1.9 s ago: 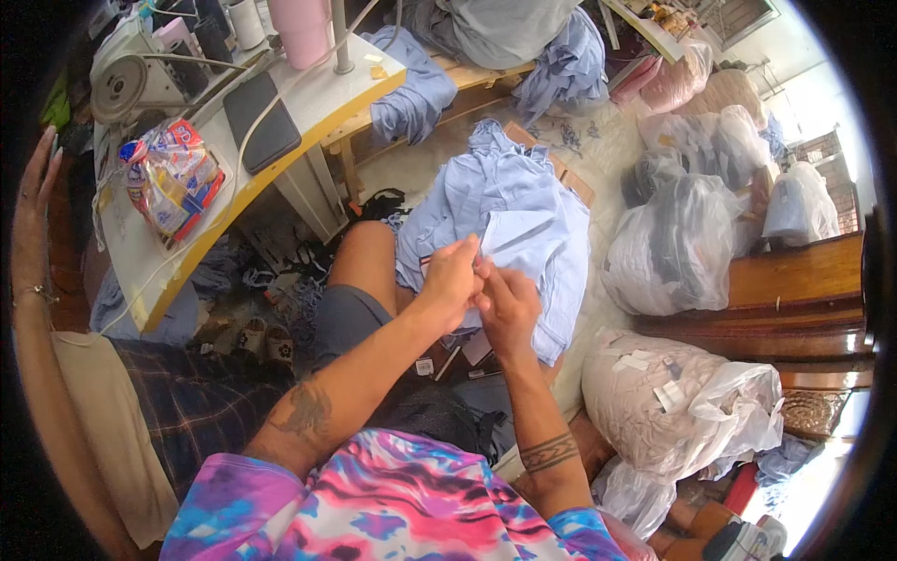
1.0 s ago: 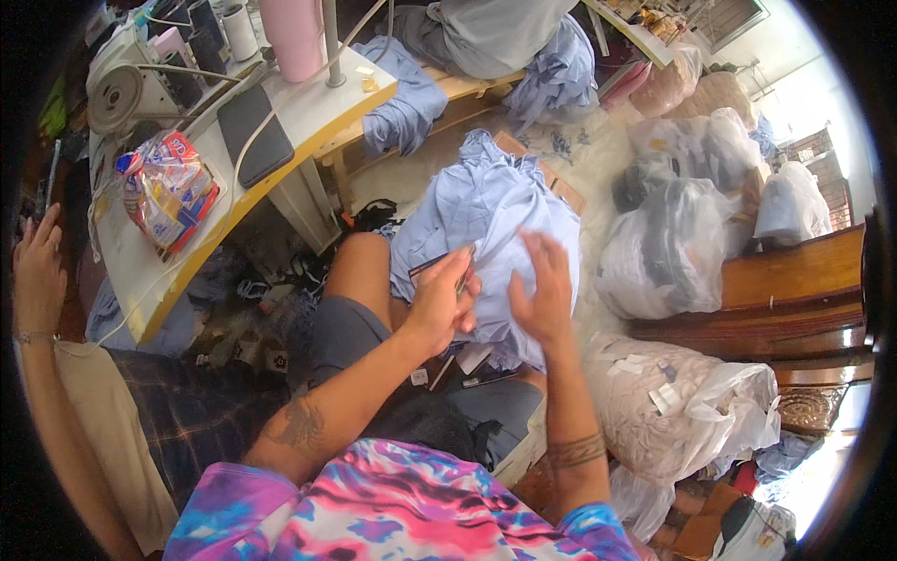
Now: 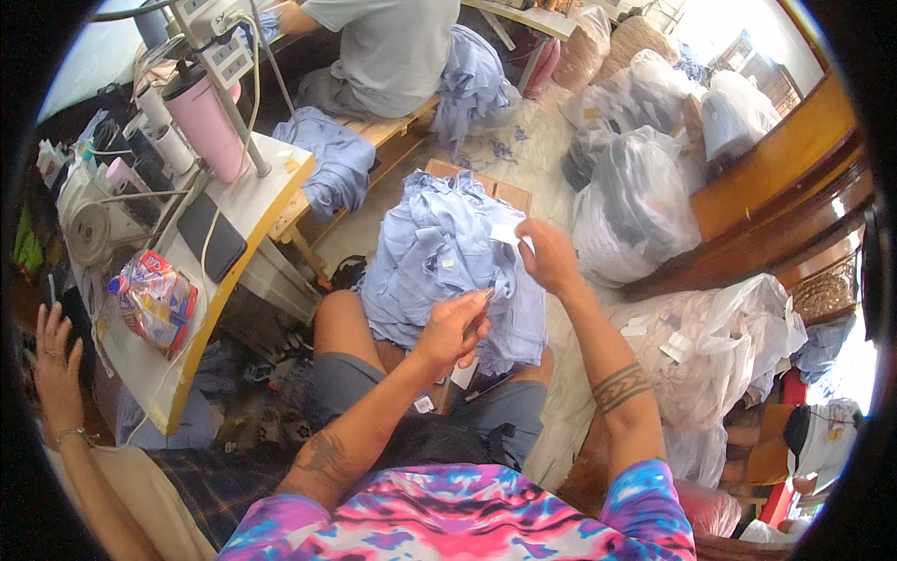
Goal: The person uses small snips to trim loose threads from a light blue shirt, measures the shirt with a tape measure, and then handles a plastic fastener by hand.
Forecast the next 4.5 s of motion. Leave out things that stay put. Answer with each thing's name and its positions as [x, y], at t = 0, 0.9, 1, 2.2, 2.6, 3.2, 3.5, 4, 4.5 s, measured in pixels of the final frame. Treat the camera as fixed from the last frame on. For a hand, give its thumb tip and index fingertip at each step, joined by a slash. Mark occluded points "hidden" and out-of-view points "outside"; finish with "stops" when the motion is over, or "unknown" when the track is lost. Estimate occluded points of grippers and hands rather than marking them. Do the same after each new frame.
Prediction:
light blue shirt with tags: [455, 255] [494, 176] [505, 192] [480, 265] [482, 264] [486, 262] [490, 263] [485, 268] [474, 265]
small red thread snips: [478, 311] [513, 235] [512, 270] [481, 358] [474, 362] [471, 358] [468, 358] [467, 339] [470, 314]
left hand: [477, 296]/[493, 295] [505, 220]/[529, 228] [512, 251]/[534, 257] [478, 347]/[493, 342] [472, 342]/[490, 344] [470, 339]/[484, 347] [469, 339]/[482, 349] [468, 316]/[475, 335] [470, 290]/[477, 310]
right hand: [523, 247]/[523, 236] [585, 126]/[561, 142] [605, 167]/[573, 169] [502, 342]/[487, 355] [494, 347]/[478, 358] [488, 344]/[476, 356] [485, 347]/[470, 353] [472, 362]/[463, 372] [469, 362]/[467, 381]

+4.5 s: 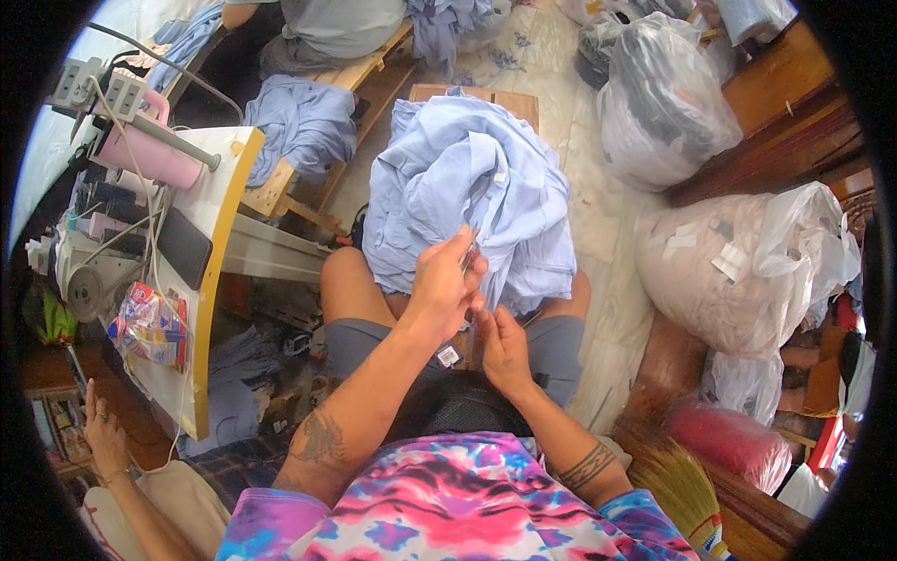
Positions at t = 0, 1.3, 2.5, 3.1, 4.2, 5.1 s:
light blue shirt with tags: [469, 194] [473, 191] [459, 170] [457, 169] [457, 197] [464, 191]
small red thread snips: [468, 255] [468, 211] [435, 236] [433, 237] [371, 225] hidden
left hand: [463, 227]/[476, 250] [462, 210]/[484, 219] [419, 217]/[445, 204] [419, 220]/[441, 210] [383, 211]/[390, 219] [373, 243]/[375, 231]
right hand: [479, 310]/[482, 333] [456, 336]/[471, 344] [466, 206]/[456, 211] [454, 212]/[444, 213] [465, 187]/[475, 197] [559, 198]/[546, 197]

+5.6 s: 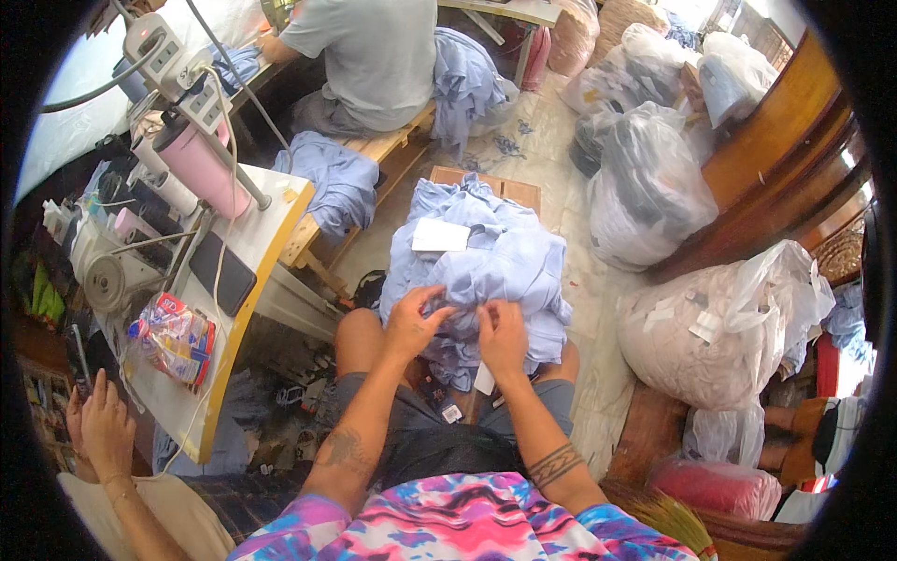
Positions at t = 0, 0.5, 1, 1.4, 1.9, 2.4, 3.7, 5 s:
light blue shirt with tags: [484, 273] [500, 280] [491, 283] [489, 297] [502, 297] [509, 294] [505, 296] [500, 298]
small red thread snips: hidden hidden hidden [427, 331] [467, 342] [468, 343] [452, 354] [453, 347]
left hand: [451, 303]/[441, 292] [482, 286]/[474, 271] [468, 378]/[469, 366] [448, 335]/[443, 327] [493, 352]/[496, 334] [505, 349]/[504, 334] [489, 357]/[499, 351] [482, 352]/[486, 353]
right hand: [480, 311]/[492, 307] [553, 285]/[535, 267] [563, 241]/[540, 229] [503, 349]/[517, 352] [516, 314]/[516, 321] [536, 278]/[533, 286] [509, 365]/[514, 347] [507, 361]/[503, 358]

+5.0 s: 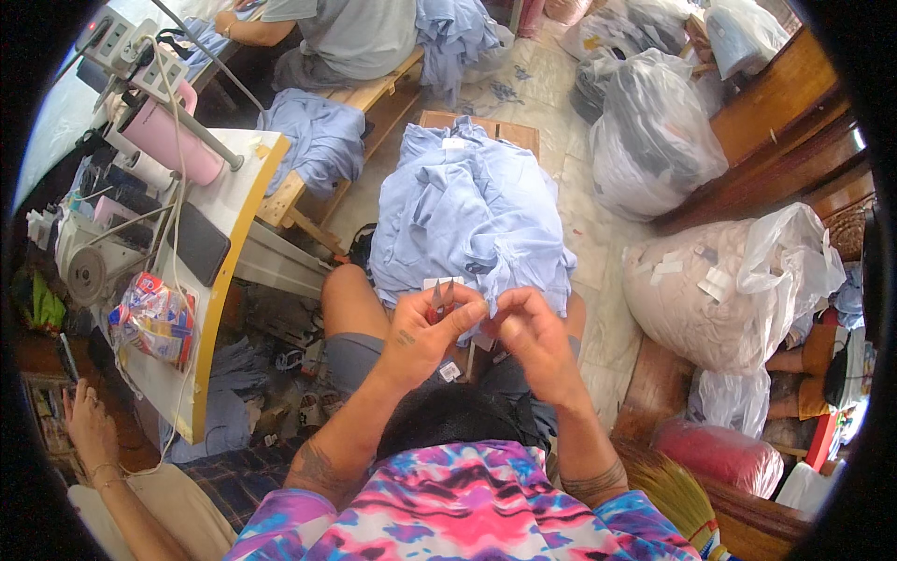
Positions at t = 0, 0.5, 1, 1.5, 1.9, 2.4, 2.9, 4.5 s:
small red thread snips: [442, 303] [441, 316] [435, 315] [450, 306] [426, 287] [460, 313] [457, 313] [427, 301]
left hand: [475, 308]/[480, 309] [483, 320]/[482, 322] [473, 322]/[471, 322] [476, 311]/[476, 323] [452, 286]/[460, 296] [461, 322]/[483, 314] [458, 324]/[481, 314] [454, 308]/[461, 318]
right hand: [503, 319]/[500, 314] [502, 321]/[495, 332] [500, 318]/[493, 333] [509, 311]/[497, 333] [511, 287]/[488, 307] [501, 285]/[479, 291] [494, 293]/[480, 300] [492, 326]/[485, 327]

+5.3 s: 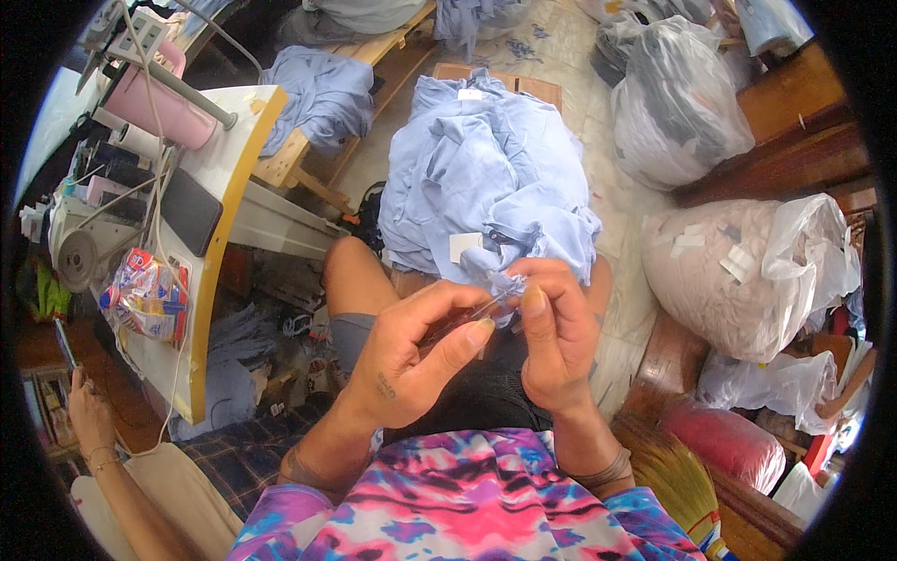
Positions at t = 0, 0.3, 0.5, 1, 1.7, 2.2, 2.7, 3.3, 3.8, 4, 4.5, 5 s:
light blue shirt with tags: [516, 213] [519, 219] [517, 221] [516, 220] [512, 221] [508, 218] [504, 217] [498, 216] stops
small red thread snips: [469, 316] [471, 321] [469, 320] [463, 316] [440, 282] [439, 264] [451, 292] [468, 287] [465, 287] [462, 286] [452, 289] [430, 266]
left hand: [478, 331]/[487, 309] [476, 336]/[488, 316] [476, 337]/[488, 316] [475, 330]/[484, 306] [473, 286]/[476, 286] [453, 275]/[461, 284] [432, 294]/[471, 315] [450, 301]/[477, 322] [447, 300]/[473, 322] [445, 299]/[471, 323] [442, 297]/[456, 316] [457, 272]/[458, 278]
right hand: [533, 294]/[516, 292] [535, 301]/[515, 301] [532, 303]/[514, 299] [517, 300]/[503, 299] [509, 293]/[498, 301] [513, 287]/[496, 304] [519, 273]/[492, 287] [508, 280]/[489, 291] [504, 280]/[484, 289] [500, 279]/[482, 287] [484, 281]/[470, 279] [478, 294]/[474, 295]

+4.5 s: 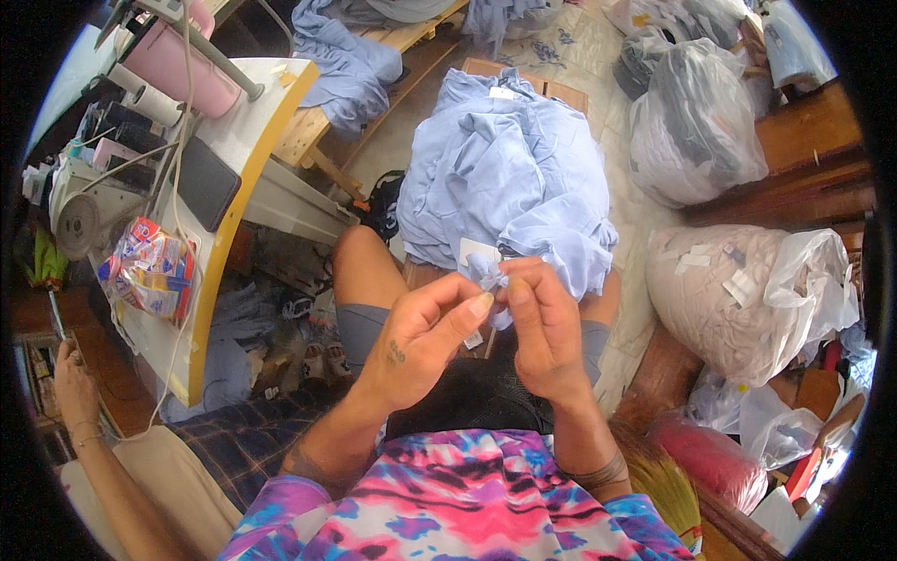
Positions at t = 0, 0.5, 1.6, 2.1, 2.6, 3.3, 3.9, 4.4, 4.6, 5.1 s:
light blue shirt with tags: [530, 217] [528, 217] [517, 192] [515, 169] [553, 181] [532, 220] [523, 219] [525, 225] [526, 226] [517, 231]
small red thread snips: [485, 290] [464, 264] [501, 246] [514, 231] [522, 179] [425, 184] [442, 189] [356, 150] [351, 153] [309, 183]
narrow light blue tape strip: hidden hidden hidden hidden hidden hidden hidden [531, 249] [557, 240] [533, 254]
left hand: [476, 298]/[484, 318] [492, 274]/[489, 279] [530, 251]/[536, 260] [586, 226]/[577, 227] [596, 201]/[581, 204] [470, 189]/[478, 206] [458, 182]/[456, 201] [370, 144]/[364, 175] [359, 140]/[354, 167] [310, 174]/[315, 191]
right hand: [517, 285]/[501, 282] [509, 297]/[503, 297] [552, 264]/[542, 266] [609, 244]/[604, 239] [632, 237]/[608, 239] [566, 266]/[551, 288] [642, 237]/[623, 254] [708, 261]/[696, 278] [726, 267]/[718, 281] [723, 289]/[718, 295]

